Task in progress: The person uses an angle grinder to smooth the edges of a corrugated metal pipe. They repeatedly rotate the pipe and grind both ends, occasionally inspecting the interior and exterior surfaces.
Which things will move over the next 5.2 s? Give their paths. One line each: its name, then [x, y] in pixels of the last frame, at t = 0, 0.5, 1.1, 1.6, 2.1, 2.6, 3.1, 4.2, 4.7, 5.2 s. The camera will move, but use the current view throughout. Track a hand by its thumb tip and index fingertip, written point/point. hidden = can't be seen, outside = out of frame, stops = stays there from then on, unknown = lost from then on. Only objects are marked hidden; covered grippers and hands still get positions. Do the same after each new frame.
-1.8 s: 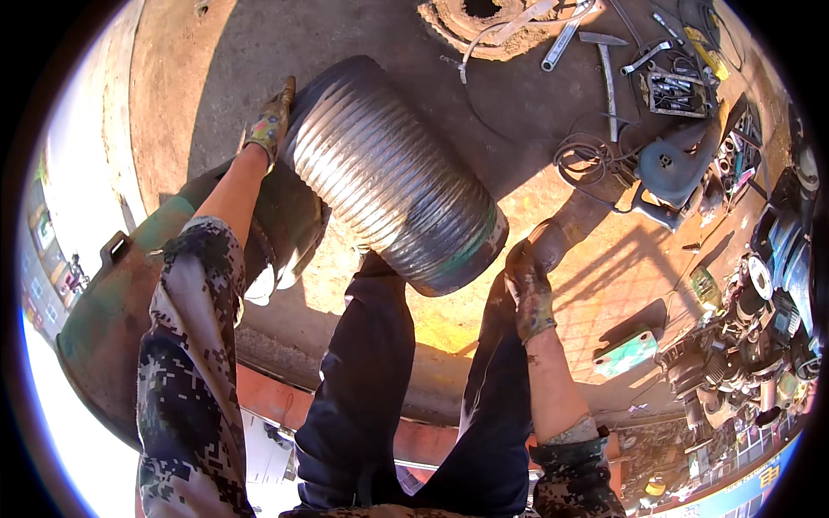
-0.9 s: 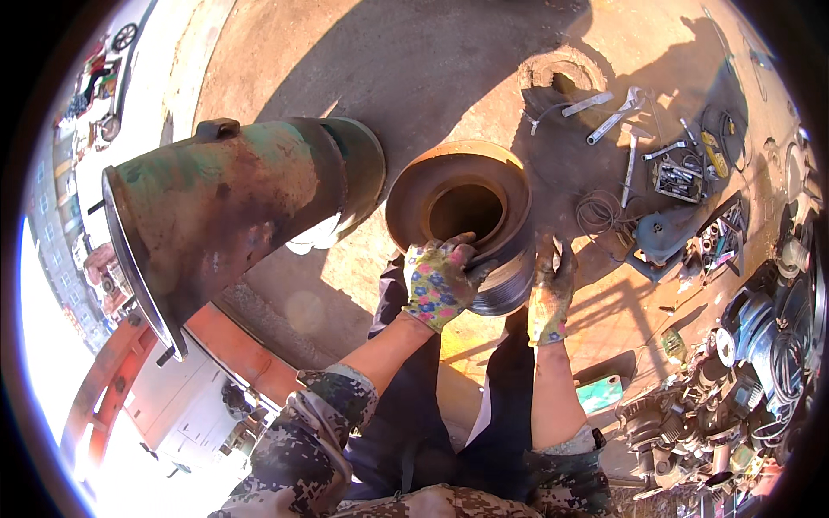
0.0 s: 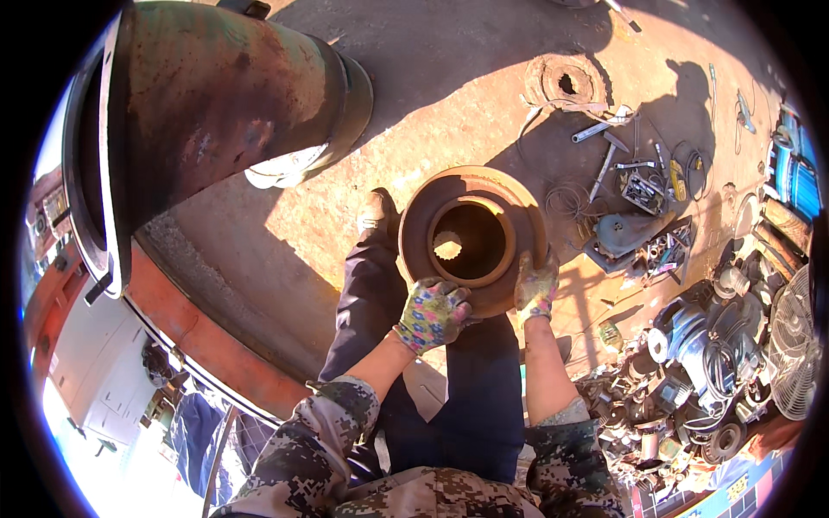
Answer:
grooved hollow metal cylinder: [471, 242] [472, 248] [462, 247] [460, 243] [457, 226] [493, 221] [501, 200] [483, 208] [486, 211] [499, 207]
gray electric blower with long nozzle: [622, 234] [622, 234] [622, 234] [622, 234] [622, 234] [622, 234] [629, 236] [638, 258] [681, 286] [648, 262]
left hand: [465, 318]/[463, 309] [462, 327]/[458, 314] [465, 316]/[460, 306] [464, 290]/[472, 281] [467, 278]/[472, 265] [471, 281]/[468, 262] [483, 255]/[460, 244] [528, 215]/[501, 201] [530, 216]/[511, 195] [509, 225]/[495, 196]
right hand: [527, 252]/[544, 241] [504, 217]/[491, 184] [523, 188]/[501, 152] [508, 196]/[507, 182] [537, 233]/[539, 217] [575, 270]/[568, 269] [614, 252]/[613, 247] [683, 286]/[679, 269] [739, 306]/[733, 298] [647, 312]/[657, 296]

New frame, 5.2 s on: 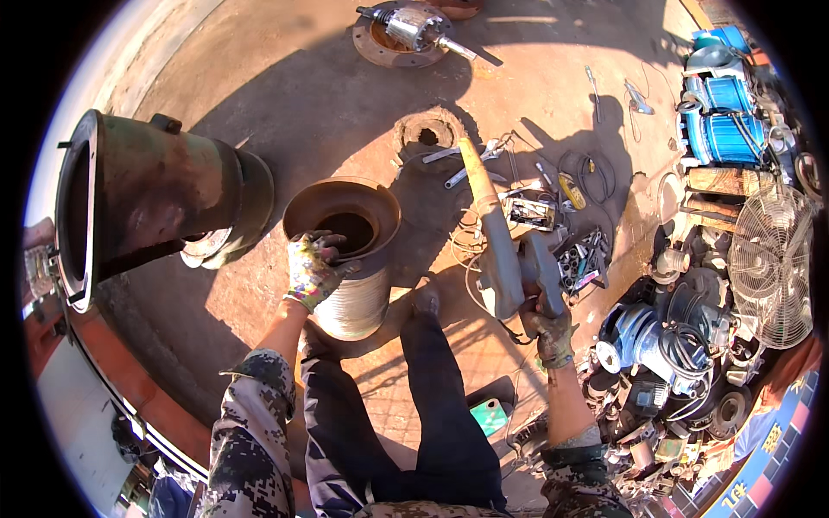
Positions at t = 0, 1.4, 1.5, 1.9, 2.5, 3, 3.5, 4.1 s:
grooved hollow metal cylinder: [345, 256] [328, 301] [324, 310] [304, 319] [272, 334] [267, 333] stops
left hand: [355, 270]/[340, 248] [335, 371]/[321, 358] [325, 380]/[314, 365] [307, 381]/[300, 369] [304, 383]/[290, 375] [294, 383]/[282, 379] [290, 380]/[279, 379] [299, 378]/[287, 373]
right hand: [531, 316]/[539, 297] [368, 314]/[361, 300] [365, 322]/[362, 314] [337, 323]/[339, 316] [282, 322]/[283, 321] [284, 308]/[288, 303] [278, 301]/[275, 296] [279, 304]/[270, 303]

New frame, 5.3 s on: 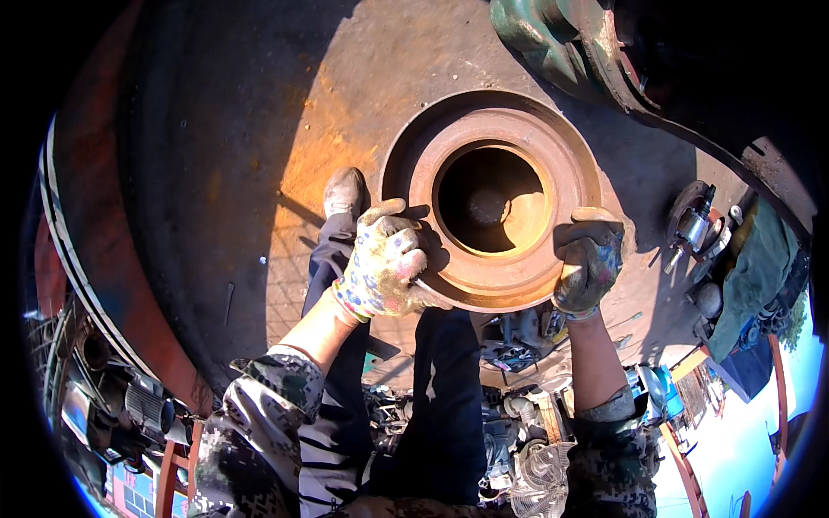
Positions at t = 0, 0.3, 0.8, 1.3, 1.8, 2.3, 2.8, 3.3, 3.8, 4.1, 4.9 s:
grooved hollow metal cylinder: [491, 201] [496, 200] [505, 206] [484, 221] [478, 210] [484, 193] [488, 161] [491, 185] [480, 217] [483, 222] [505, 216]
left hand: [437, 297]/[424, 263] [449, 295]/[433, 271] [465, 313]/[444, 284] [432, 316]/[422, 300] [432, 308]/[419, 290] [449, 295]/[424, 270] [465, 273]/[436, 238] [449, 297]/[441, 263] [422, 310]/[426, 286] [420, 313]/[417, 292] [461, 307]/[456, 291]
right hand: [571, 252]/[565, 252] [583, 258]/[569, 244] [605, 256]/[581, 255] [572, 280]/[563, 274] [562, 265]/[558, 258] [592, 243]/[566, 240] [589, 190]/[585, 187] [593, 231]/[581, 211] [582, 300]/[549, 277] [570, 295]/[551, 279] [588, 257]/[584, 234]

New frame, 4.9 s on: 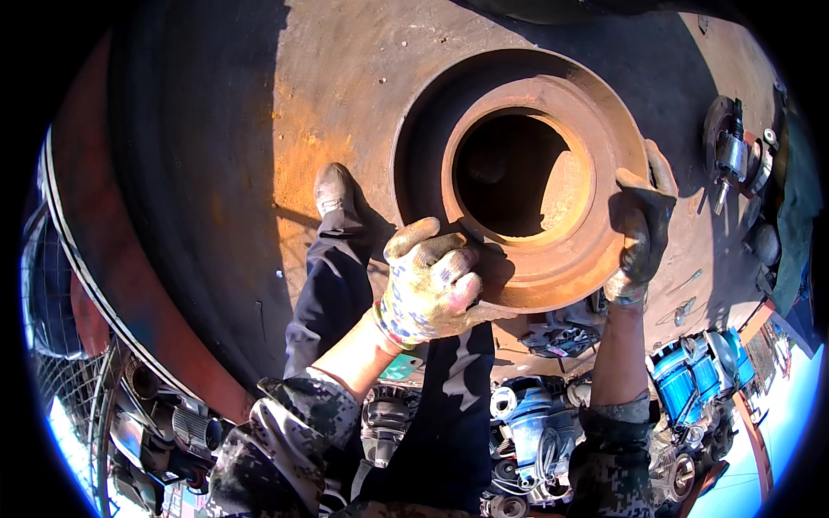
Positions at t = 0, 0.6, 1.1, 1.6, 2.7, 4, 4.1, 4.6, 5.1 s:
grooved hollow metal cylinder: [518, 179] [549, 184] [577, 202] [633, 290] [651, 226] [671, 203] [670, 200] [667, 198] [664, 195]
gray electric blower with long nozzle: [567, 314] [567, 314] [567, 314] [567, 314] [643, 403] [690, 239] [685, 234] [688, 240] [670, 238]
left hand: [483, 300]/[471, 282] [499, 297]/[500, 274] [587, 282]/[606, 262] [640, 267]/[662, 272] [692, 193]/[694, 192] [694, 237]/[701, 233] [701, 240]/[702, 237] [700, 241]/[700, 236] [707, 242]/[705, 243]
right hand: [632, 213]/[623, 186] [623, 233]/[621, 205] [607, 265]/[619, 244] [500, 298]/[498, 291] [625, 408]/[623, 399] [705, 238]/[700, 225] [700, 226]/[697, 215] [707, 228]/[699, 221] [697, 232]/[689, 229]

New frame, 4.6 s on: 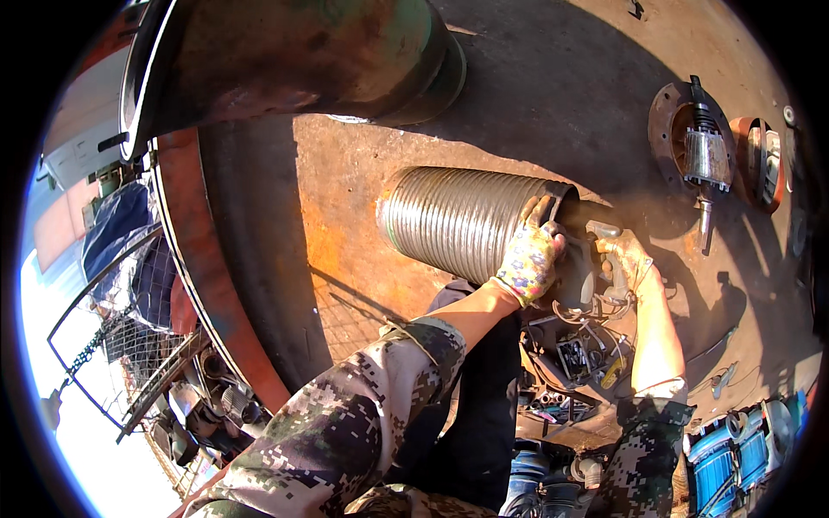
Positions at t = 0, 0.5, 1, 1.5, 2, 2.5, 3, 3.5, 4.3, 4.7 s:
gray electric blower with long nozzle: [583, 263] [587, 271] [586, 267] [585, 287] [582, 269] [588, 257] [589, 281] [593, 249] [626, 282] [607, 330]
left hand: [554, 252]/[555, 248] [559, 249]/[560, 251] [558, 260]/[557, 255] [560, 266]/[556, 263] [563, 267]/[563, 265] [563, 254]/[563, 254] [561, 257]/[560, 258] [563, 259]/[561, 258] [564, 243]/[564, 249] [558, 254]/[564, 246]
right hand: [599, 243]/[595, 240] [615, 256]/[611, 257] [604, 245]/[601, 240] [612, 252]/[603, 256] [592, 260]/[590, 254] [600, 281]/[605, 269] [618, 252]/[606, 247] [604, 257]/[607, 242] [646, 286]/[651, 274] [611, 380]/[620, 362]

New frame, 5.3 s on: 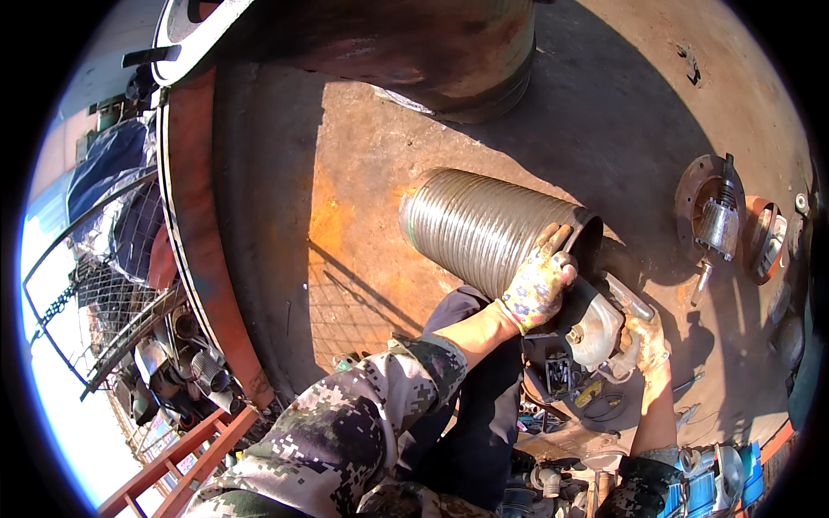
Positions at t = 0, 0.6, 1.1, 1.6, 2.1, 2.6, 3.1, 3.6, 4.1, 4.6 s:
grooved hollow metal cylinder: [497, 232] [507, 230] [510, 232] [506, 235] [496, 230] [519, 236] [536, 241] [487, 238] [476, 230] [454, 218]
gray electric blower with long nozzle: [597, 321] [602, 279] [618, 328] [587, 377] [593, 403] [586, 427] [534, 441] [524, 423] [548, 421] [560, 405]
left hand: [564, 280]/[566, 280] [566, 280]/[569, 278] [545, 274]/[552, 272] [551, 263]/[560, 257] [559, 247]/[565, 239] [548, 242]/[556, 236] [490, 233]/[501, 226] [418, 235]/[438, 227] [405, 235]/[422, 227] [383, 229]/[390, 203]
right hand: [629, 320]/[625, 312] [618, 271]/[615, 261] [659, 317]/[656, 317] [593, 420]/[610, 414] [592, 435]/[603, 429] [558, 458]/[573, 450] [519, 469]/[524, 465] [512, 454]/[514, 452] [541, 455]/[542, 453] [561, 441]/[567, 431]

